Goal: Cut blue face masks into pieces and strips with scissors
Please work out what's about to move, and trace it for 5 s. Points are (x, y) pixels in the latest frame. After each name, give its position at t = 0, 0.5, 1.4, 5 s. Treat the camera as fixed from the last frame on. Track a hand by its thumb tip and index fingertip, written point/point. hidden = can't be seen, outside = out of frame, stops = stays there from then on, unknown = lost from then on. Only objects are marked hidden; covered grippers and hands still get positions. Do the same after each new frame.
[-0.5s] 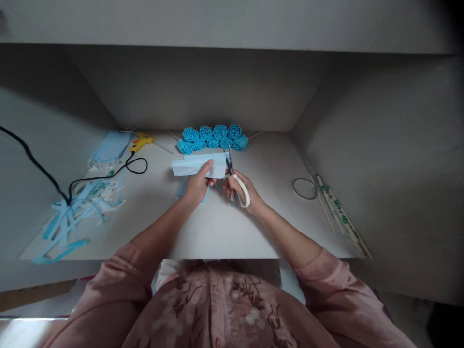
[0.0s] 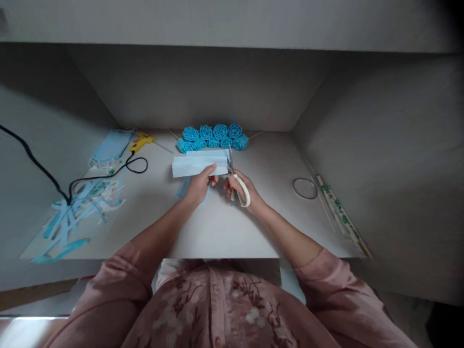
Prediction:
white-handled scissors: (233, 176) (236, 173) (231, 176) (225, 236)
left hand: (216, 165)/(215, 177) (213, 169)/(212, 166) (216, 162)/(213, 161) unknown
right hand: (229, 176)/(227, 182) (230, 173)/(226, 172) (226, 180)/(223, 179) (229, 257)/(210, 241)

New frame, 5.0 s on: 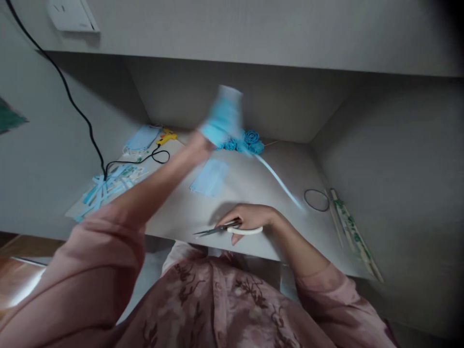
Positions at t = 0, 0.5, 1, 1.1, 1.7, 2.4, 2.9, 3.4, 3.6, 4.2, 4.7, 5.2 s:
light blue face mask: hidden hidden (111, 132) (114, 136) (224, 142) (229, 158) (239, 175) (237, 179) (235, 178) (230, 171) (233, 171) (229, 164)
white-handled scissors: (231, 228) (232, 226) (228, 225) (228, 223) (278, 163) (262, 169) (265, 168) (265, 167) (268, 167) (255, 173) (258, 172) (262, 170)
right hand: (232, 247)/(216, 230) (233, 245)/(217, 231) (231, 242)/(217, 227) (232, 241)/(217, 226) (266, 161)/(272, 155) (248, 172)/(252, 163) (250, 171)/(255, 167) (251, 171)/(255, 163) (255, 169)/(259, 162) (244, 176)/(246, 166) (247, 174)/(249, 166) (250, 171)/(253, 162)

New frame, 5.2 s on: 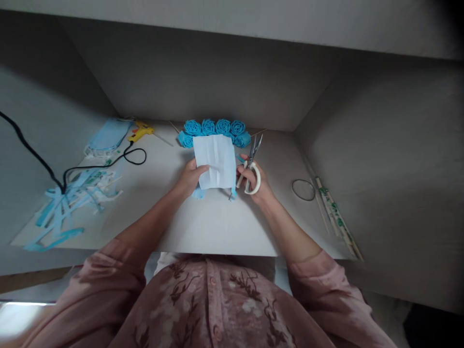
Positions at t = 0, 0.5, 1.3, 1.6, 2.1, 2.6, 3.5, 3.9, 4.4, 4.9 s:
light blue face mask: (215, 161) (216, 167) (220, 160) (220, 159) (225, 167) (224, 167) (223, 173) (221, 177) stops
white-handled scissors: (251, 165) (243, 170) (247, 168) (249, 167) (252, 166) (252, 165) (252, 167) (247, 170) (242, 171) (243, 171)
left hand: (210, 166)/(210, 159) (216, 169)/(217, 162) (209, 157)/(208, 160) (207, 155)/(207, 159) (215, 163)/(214, 167) (211, 162)/(209, 168) (216, 168)/(217, 165) (222, 174)/(223, 168) (225, 179)/(227, 170) (222, 173)/(221, 166)
right hand: (239, 168)/(241, 157) (233, 172)/(232, 163) (234, 172)/(239, 168) (236, 171)/(240, 166) (238, 169)/(241, 164) (239, 169)/(245, 166) (238, 173)/(244, 168) (236, 177)/(240, 172) (230, 181)/(234, 174) (230, 176)/(233, 169)

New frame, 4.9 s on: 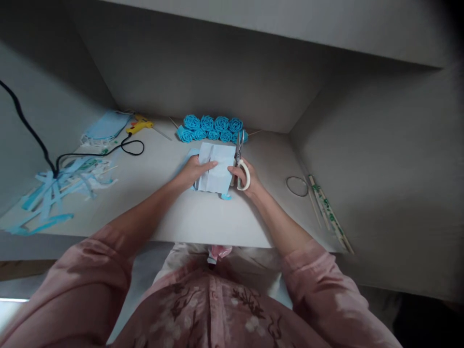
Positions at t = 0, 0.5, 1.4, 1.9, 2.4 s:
white-handled scissors: (240, 162) (240, 162) (242, 164) (239, 164) (249, 158)
left hand: (219, 163)/(218, 158) (220, 163)/(215, 161) (203, 150)/(192, 162) (205, 153)/(195, 164) (206, 152)/(196, 164)
right hand: (228, 167)/(231, 161) (228, 166)/(229, 156) (229, 165)/(231, 157) (226, 166)/(230, 156) (238, 158)/(241, 154)

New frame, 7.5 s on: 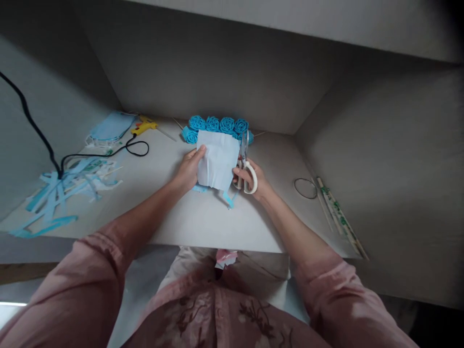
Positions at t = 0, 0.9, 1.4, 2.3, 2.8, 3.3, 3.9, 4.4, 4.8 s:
light blue face mask: (217, 159) (222, 156) (217, 152) (201, 141) stops
white-handled scissors: (245, 163) (252, 160) (250, 160) (231, 175) (233, 174) stops
left hand: (207, 145)/(211, 149) (219, 158)/(224, 155) (226, 167)/(224, 161) (213, 150)/(211, 153) (216, 153)/(212, 156) (216, 156)/(211, 156) (215, 154)/(209, 155) stops
right hand: (234, 169)/(237, 163) (238, 165)/(241, 152) (238, 163)/(240, 153) (224, 177)/(219, 174) stops

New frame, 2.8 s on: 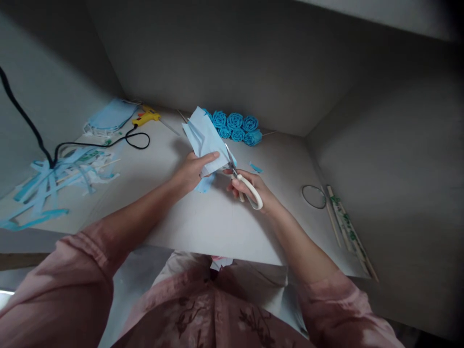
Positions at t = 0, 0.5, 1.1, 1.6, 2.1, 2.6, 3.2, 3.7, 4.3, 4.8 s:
left hand: (221, 153)/(217, 155) (220, 156)/(215, 156) (220, 153)/(213, 154) (219, 151)/(214, 150) (218, 151)/(214, 153) (227, 161)/(225, 162) (225, 159)/(224, 161) (222, 155)/(221, 159) (224, 160)/(224, 157) (224, 159)/(224, 156)
right hand: (230, 180)/(223, 174) (234, 181)/(224, 174) (231, 180)/(223, 175) (231, 180)/(223, 175) (230, 181)/(223, 176) (231, 182)/(224, 179) (231, 181)/(223, 176) (230, 181)/(223, 175) (231, 180)/(233, 186) (231, 180)/(235, 187)

